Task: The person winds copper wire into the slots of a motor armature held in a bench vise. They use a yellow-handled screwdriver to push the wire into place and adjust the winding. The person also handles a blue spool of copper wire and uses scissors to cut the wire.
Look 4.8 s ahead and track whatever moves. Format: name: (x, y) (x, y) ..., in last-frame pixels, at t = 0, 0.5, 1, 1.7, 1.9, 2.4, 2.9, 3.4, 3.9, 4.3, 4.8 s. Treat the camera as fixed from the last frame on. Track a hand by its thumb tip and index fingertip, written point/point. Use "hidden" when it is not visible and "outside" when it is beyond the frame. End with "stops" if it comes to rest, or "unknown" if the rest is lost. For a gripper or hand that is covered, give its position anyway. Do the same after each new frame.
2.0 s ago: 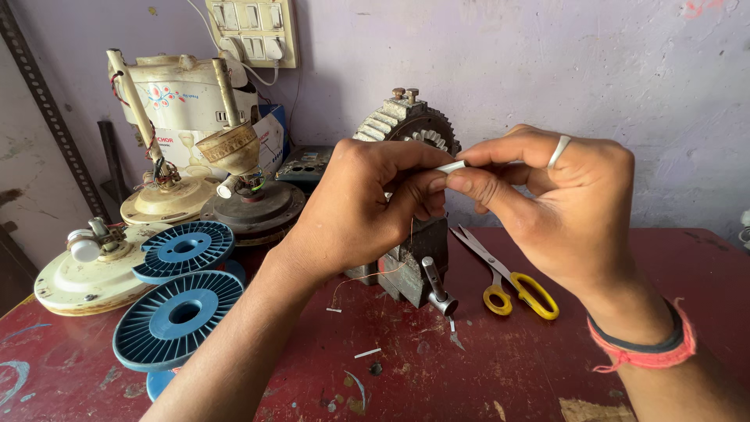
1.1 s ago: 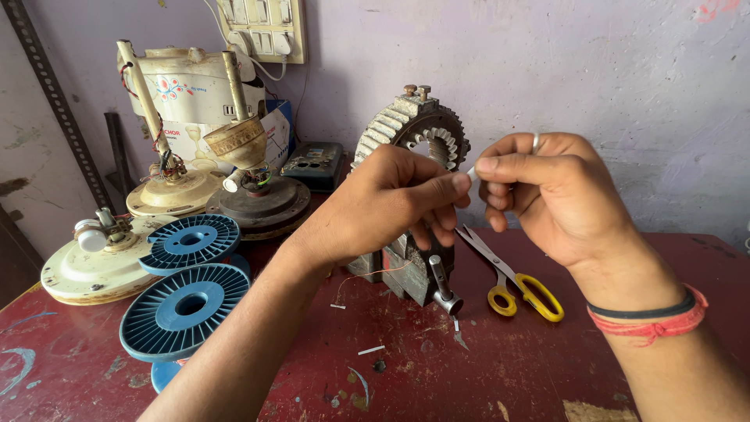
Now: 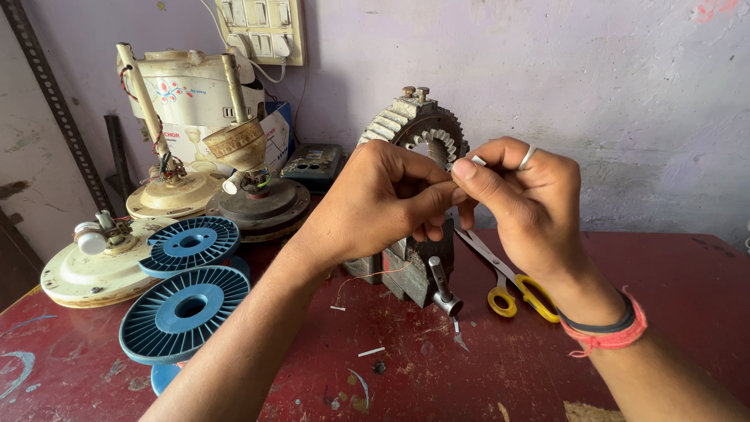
small white insulation strip: (472, 163) (463, 171) (459, 170) (466, 165) (452, 181) (463, 181) (461, 159) (459, 180) (448, 176) stops
left hand: (460, 189)/(463, 209) (458, 191)/(459, 212) (455, 178)/(452, 214) (454, 187)/(455, 211) (456, 189)/(456, 210) (464, 194)/(464, 217) (447, 182)/(444, 206) (460, 198)/(452, 215) (445, 185)/(441, 177) (404, 175)/(385, 102) (396, 178)/(391, 104)
right hand: (466, 164)/(460, 182) (470, 166)/(458, 179) (475, 160)/(459, 176) (457, 166)/(452, 178) (462, 162)/(451, 181) (475, 154)/(466, 187) (454, 165)/(453, 166) (477, 160)/(461, 173) (464, 179)/(463, 171) (460, 178)/(460, 174) (456, 181)/(456, 176)

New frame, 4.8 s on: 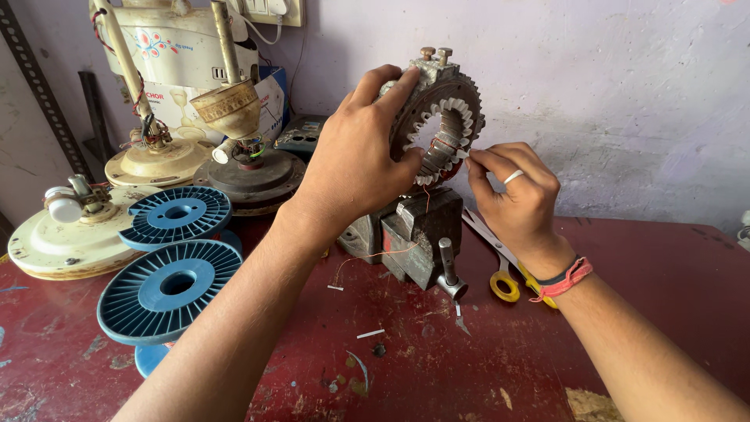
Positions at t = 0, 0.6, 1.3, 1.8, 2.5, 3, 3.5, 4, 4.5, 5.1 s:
right hand: (473, 160)/(474, 154) (474, 156)/(476, 148) (471, 153)/(472, 151) (466, 157)/(467, 151) (471, 155)/(468, 146) (467, 155)/(464, 147) (459, 167)/(457, 158) (462, 161)/(461, 150) stops

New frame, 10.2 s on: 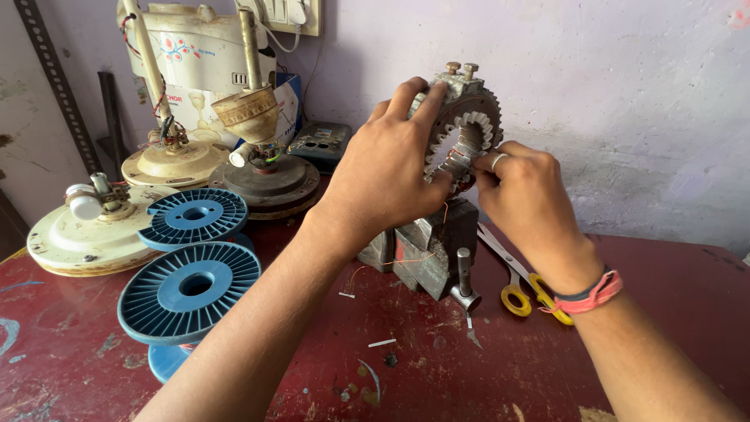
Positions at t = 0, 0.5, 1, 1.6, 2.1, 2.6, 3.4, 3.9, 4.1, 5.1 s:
left hand: (436, 174)/(433, 80) (443, 174)/(437, 78) (440, 175)/(435, 79) (456, 160)/(432, 79) (443, 173)/(434, 79) (408, 91)/(412, 72) (437, 144)/(449, 136) (445, 150)/(448, 145) (430, 141)/(437, 137) (444, 148)/(452, 137)
right hand: (482, 172)/(472, 161) (478, 173)/(503, 105) (478, 171)/(494, 120) (465, 156)/(493, 126) (474, 160)/(493, 118) (507, 147)/(490, 117) (475, 162)/(474, 123) (472, 155)/(471, 120) (480, 156)/(474, 120) (479, 160)/(476, 123)

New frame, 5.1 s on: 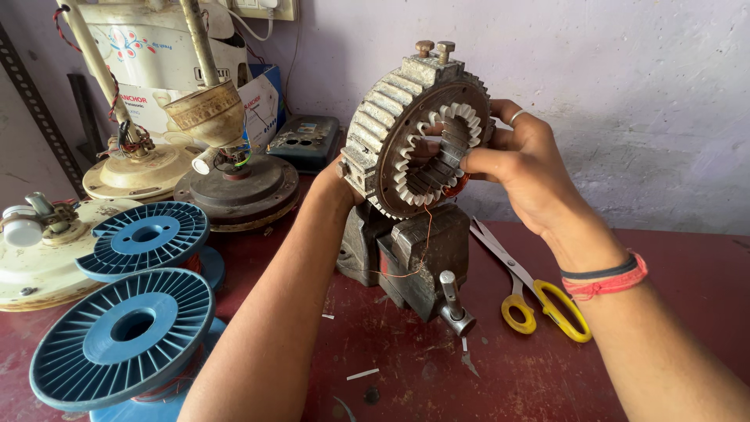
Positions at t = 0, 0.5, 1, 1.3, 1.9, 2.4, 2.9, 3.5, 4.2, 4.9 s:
yellow-handled screwdriver: (317, 260) (317, 260) (317, 260) (317, 260) (317, 260) (308, 204) (293, 121) (712, 56) (679, 246) (594, 260)
left hand: (428, 147)/(440, 132) (414, 140)/(428, 133) (431, 148)/(439, 132) (434, 146)/(445, 130) (385, 157)/(380, 146) (335, 233)/(322, 227) (269, 150)/(265, 145) (591, 38)/(569, 32) (407, 131)/(422, 131) (423, 132)/(445, 124)
right hand: (470, 160)/(465, 114) (476, 159)/(467, 108) (475, 160)/(471, 113) (472, 159)/(467, 111) (514, 110)/(486, 112) (584, 79)/(572, 91) (630, 57)/(622, 53) (650, 30)/(664, 15) (564, 167)/(543, 149) (501, 190)/(500, 181)

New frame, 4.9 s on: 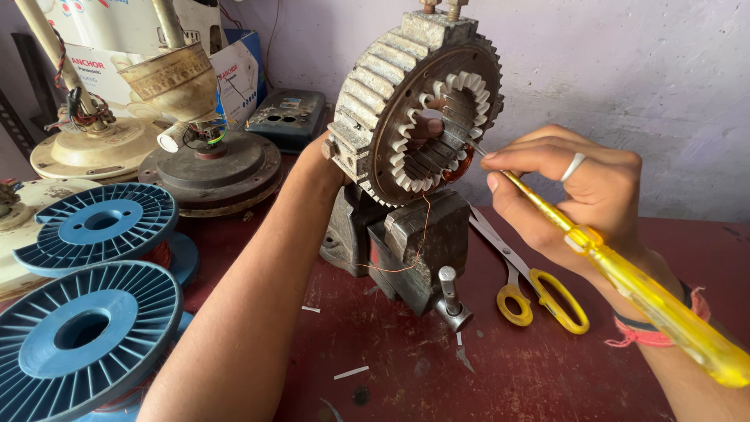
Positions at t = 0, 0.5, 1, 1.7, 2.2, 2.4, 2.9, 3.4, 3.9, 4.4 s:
yellow-handled screwdriver: (600, 254) (606, 242) (600, 253) (604, 253) (618, 242) (597, 252) (615, 245) (627, 239) (554, 252) (531, 255)
left hand: (409, 106)/(433, 98) (413, 123)/(437, 104) (441, 129)/(442, 110) (438, 135)/(435, 108) (442, 141)/(438, 113) (447, 136)/(447, 109) (441, 160)/(456, 123) (415, 119)/(435, 108) (418, 129)/(435, 112) (409, 121)/(430, 110)
right hand: (495, 173)/(494, 162) (493, 170)/(492, 165) (494, 174)/(490, 168) (493, 172)/(490, 168) (506, 171)/(503, 170) (493, 171)/(489, 166) (497, 172)/(493, 165) (505, 167)/(500, 164) (462, 162)/(460, 151) (461, 177)/(461, 162)

